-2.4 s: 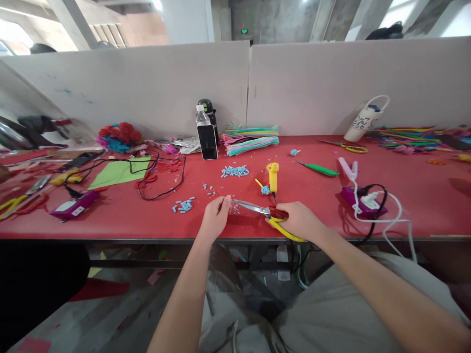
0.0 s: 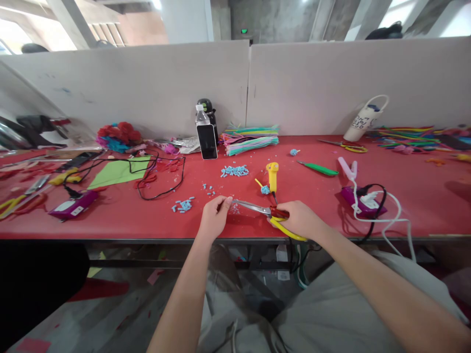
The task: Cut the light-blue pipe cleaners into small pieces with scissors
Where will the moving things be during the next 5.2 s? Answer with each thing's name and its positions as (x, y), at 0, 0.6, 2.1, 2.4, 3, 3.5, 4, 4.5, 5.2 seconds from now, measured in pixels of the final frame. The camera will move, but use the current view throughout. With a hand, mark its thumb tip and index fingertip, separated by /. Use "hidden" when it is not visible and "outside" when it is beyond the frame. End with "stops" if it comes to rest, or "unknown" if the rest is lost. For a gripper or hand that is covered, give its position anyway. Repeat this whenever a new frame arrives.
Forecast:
scissors with yellow and red handles: (269, 213) (269, 213) (266, 206) (267, 206) (271, 198) (273, 194) (270, 196) (272, 193) (273, 191)
left hand: (231, 199)/(230, 210) (231, 199)/(230, 210) (182, 202)/(184, 204) (174, 198)/(180, 194) (220, 172)/(222, 173) (224, 174)/(223, 175) (223, 173)/(223, 175) (235, 170)/(235, 174) (235, 171)/(235, 177)
right hand: (273, 220)/(280, 222) (272, 219)/(281, 222) (268, 209)/(278, 214) (269, 209)/(279, 213) (273, 201)/(274, 198) (272, 200)/(280, 201) (267, 201)/(273, 201) (269, 197)/(276, 197) (269, 198)/(277, 198)

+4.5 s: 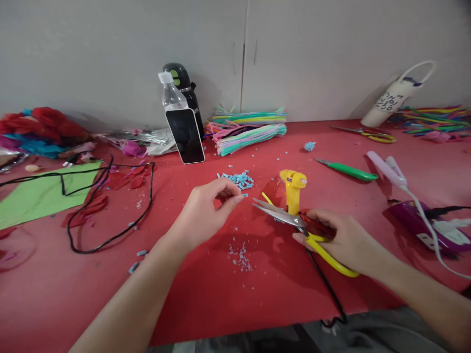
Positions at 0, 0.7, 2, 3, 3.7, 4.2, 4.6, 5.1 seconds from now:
left hand: (240, 197)/(239, 201) (241, 198)/(240, 205) (244, 196)/(243, 206) (246, 195)/(243, 206) (245, 195)/(244, 206) (245, 194)/(238, 209) stops

